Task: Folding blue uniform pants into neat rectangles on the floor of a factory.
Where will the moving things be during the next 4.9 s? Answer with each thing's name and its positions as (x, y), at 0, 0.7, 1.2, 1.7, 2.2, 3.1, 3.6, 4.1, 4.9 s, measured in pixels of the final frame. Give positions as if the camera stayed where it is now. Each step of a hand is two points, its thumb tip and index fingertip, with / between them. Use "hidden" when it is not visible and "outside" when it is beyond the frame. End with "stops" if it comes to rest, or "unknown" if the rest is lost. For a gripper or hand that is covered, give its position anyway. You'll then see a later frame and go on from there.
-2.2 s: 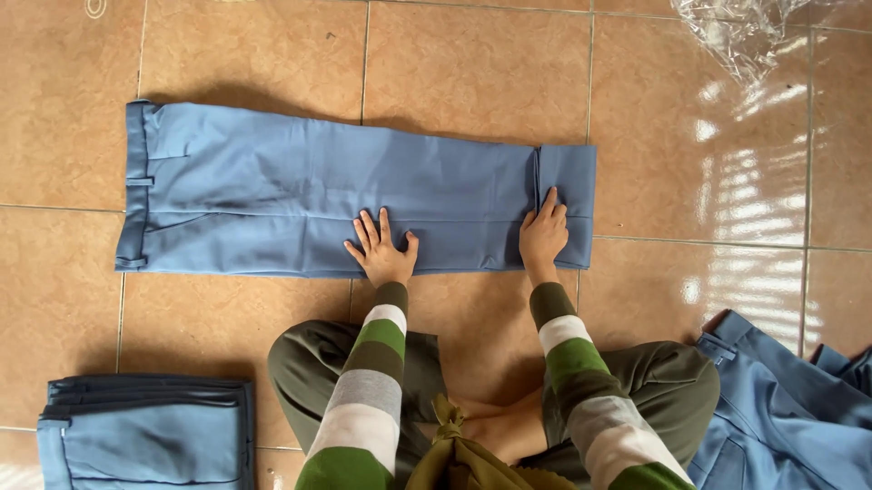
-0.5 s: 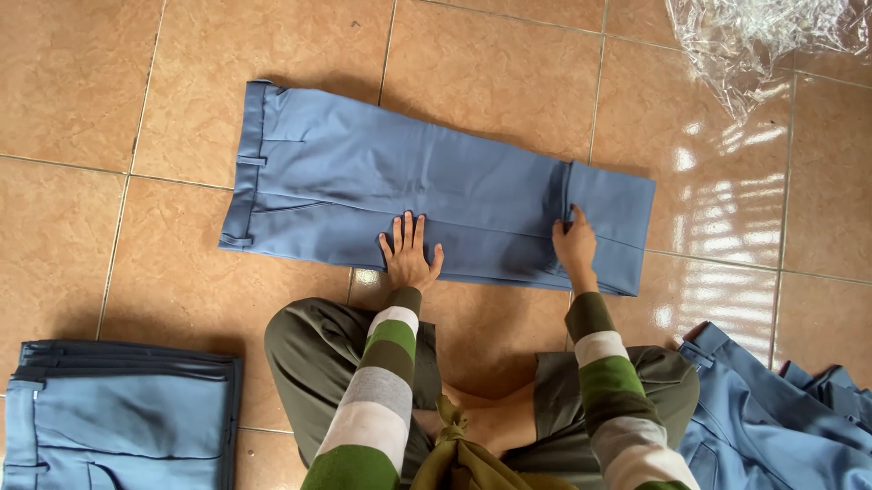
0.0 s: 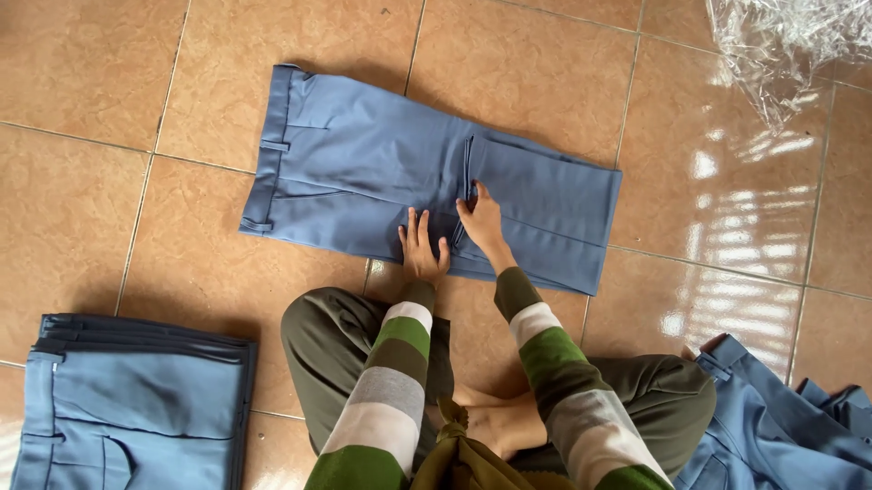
blue uniform pants: (429, 184) (425, 184) (426, 184) (429, 183) (425, 185) (399, 182) (453, 188) (509, 206) (492, 199)
left hand: (446, 239)/(428, 210) (451, 237)/(452, 218) (448, 237)/(452, 217) (447, 234)/(449, 214) (447, 236)/(449, 216) (441, 237)/(444, 218) (492, 261)/(492, 232) (415, 217)/(404, 195) (396, 202)/(378, 192)
right hand: (461, 202)/(475, 183) (456, 216)/(464, 191) (564, 233)/(590, 207) (454, 208)/(464, 174) (568, 190)/(585, 167) (492, 230)/(515, 206) (540, 239)/(569, 216) (603, 252)/(630, 231) (530, 186)/(545, 174)

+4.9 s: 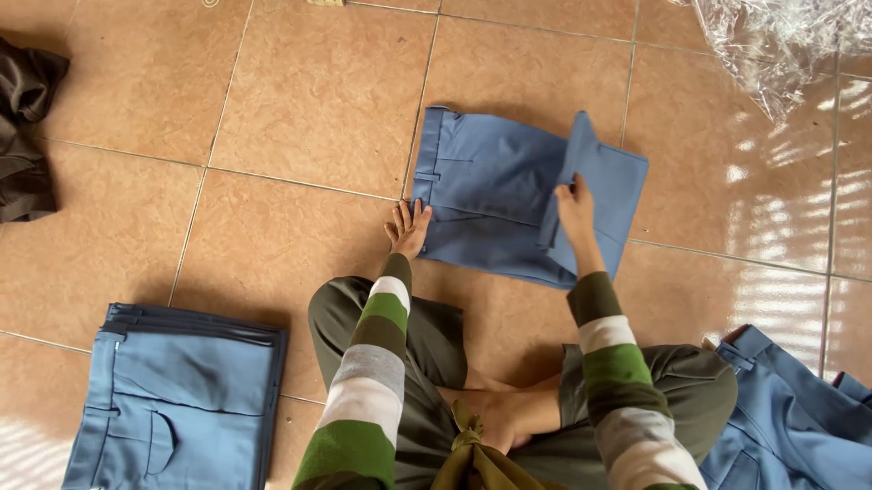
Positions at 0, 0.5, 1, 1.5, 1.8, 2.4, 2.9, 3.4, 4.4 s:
blue uniform pants: (525, 201) (514, 194) (512, 191) (514, 197) (527, 204) (530, 220) (534, 215) (534, 215) (541, 220)
left hand: (432, 207)/(415, 200) (434, 206)/(424, 202) (439, 218)/(425, 200) (430, 215)/(421, 181) (508, 253)/(493, 216) (508, 265)/(494, 227) stops
right hand: (561, 185)/(577, 174) (436, 197)/(449, 176) (488, 194)/(496, 169) (509, 218)/(527, 189) (514, 220)/(556, 208) (508, 246)/(514, 216) (571, 215)/(601, 194) (536, 205)/(548, 176) (579, 223)/(609, 221)

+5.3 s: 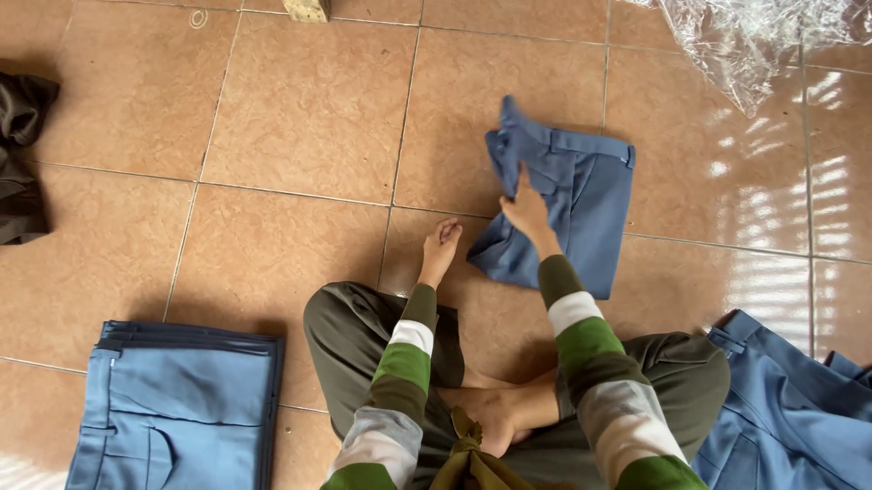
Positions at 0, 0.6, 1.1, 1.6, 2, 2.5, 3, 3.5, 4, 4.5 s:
blue uniform pants: (559, 204) (522, 200) (532, 197) (532, 197) (532, 197) (535, 193) (539, 199) (554, 188) (451, 168) (261, 219)
left hand: (462, 226)/(458, 218) (511, 231)/(499, 200) (496, 220)/(473, 192) (525, 192)/(507, 157) (521, 191)/(490, 156) (462, 185)/(444, 179) (501, 170)/(489, 186) (502, 158)/(493, 170) (373, 159)/(380, 164) (162, 277)/(187, 270)
right hand: (506, 197)/(528, 165) (514, 214)/(529, 188) (574, 226)/(598, 204) (542, 172)/(561, 142) (574, 175)/(601, 151) (595, 186)/(614, 185) (577, 196)/(596, 205) (609, 182)/(619, 180) (497, 152)/(520, 144) (280, 193)/(308, 170)

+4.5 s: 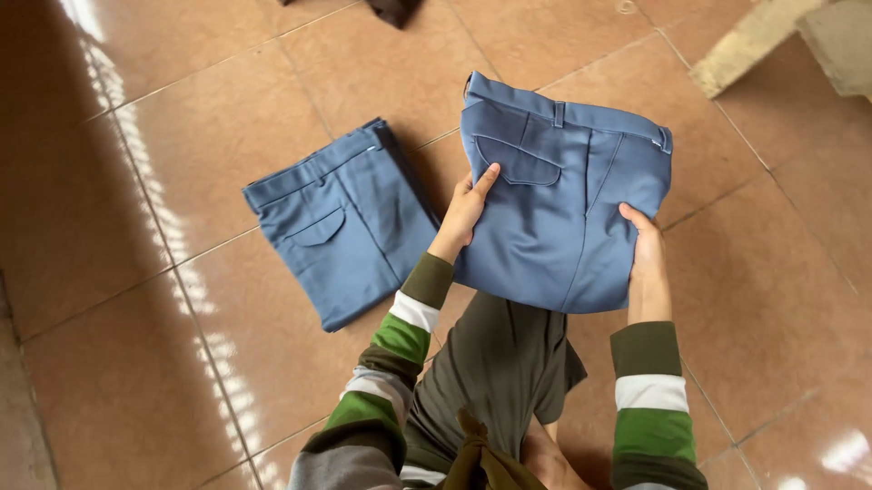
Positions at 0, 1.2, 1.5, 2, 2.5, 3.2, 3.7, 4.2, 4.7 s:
blue uniform pants: (561, 195) (314, 217) (318, 217) (329, 204) (329, 204) (329, 204) (329, 204) (329, 204) hidden
left hand: (496, 164)/(498, 173) (254, 232)/(244, 231) (266, 236)/(228, 237) (326, 223)/(293, 204) (319, 219)/(285, 202) (330, 223)/(297, 204) (610, 221)/(601, 174) (692, 374)/(707, 330) outside/(762, 469)
right hand: (614, 204)/(631, 206) (394, 229)/(403, 210) (401, 229)/(409, 213) (348, 245)/(352, 213) (388, 205)/(415, 184) (445, 208)/(464, 188) (630, 259)/(668, 250) (727, 436)/(771, 449) outside

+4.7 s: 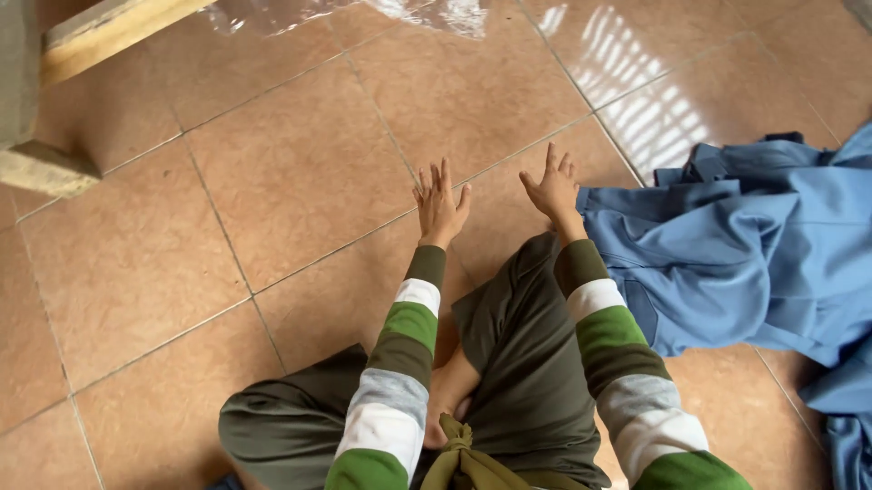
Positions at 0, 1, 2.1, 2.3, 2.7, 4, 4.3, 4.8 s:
blue uniform pants: (695, 269) (699, 239) (569, 172) (538, 161) (418, 174) (360, 208) (367, 215) (349, 216)
left hand: (467, 188)/(439, 158) (559, 224)/(553, 182) (502, 203)/(505, 205) (469, 206)/(472, 211) (356, 247)/(360, 245) (340, 280)/(297, 286) (353, 281)/(321, 293) (331, 289)/(322, 289)
right hand: (521, 172)/(550, 142) (583, 200)/(575, 194) (584, 140)/(564, 175) (548, 125)/(537, 154) (409, 146)/(416, 155) (369, 274)/(385, 256) (360, 234)/(376, 224) (361, 219)/(367, 226)

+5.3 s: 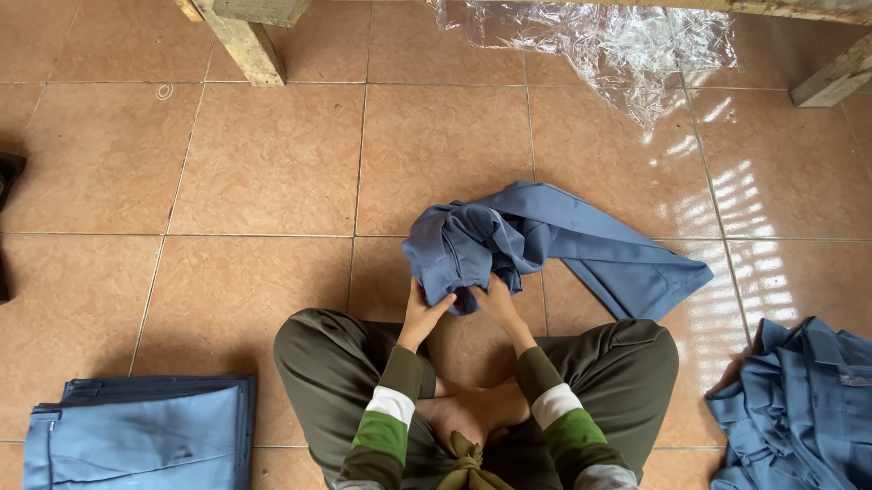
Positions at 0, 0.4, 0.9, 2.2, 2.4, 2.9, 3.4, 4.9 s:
blue uniform pants: (504, 242) (491, 252) (478, 238) (481, 257) (481, 257) (476, 249) (464, 228) (443, 166)
left hand: (466, 292)/(424, 265) (378, 238)/(346, 222) (312, 197)/(307, 185) (417, 216)/(438, 215) (434, 213)/(452, 181) (430, 208)/(440, 191) (380, 187)/(394, 186) (278, 203)/(283, 201)
right hand: (464, 290)/(472, 272) (563, 230)/(567, 216) (610, 179)/(591, 168) (476, 243)/(468, 222) (461, 219)/(462, 203) (447, 218)/(464, 191) (483, 229)/(481, 204) (509, 212)/(501, 191)

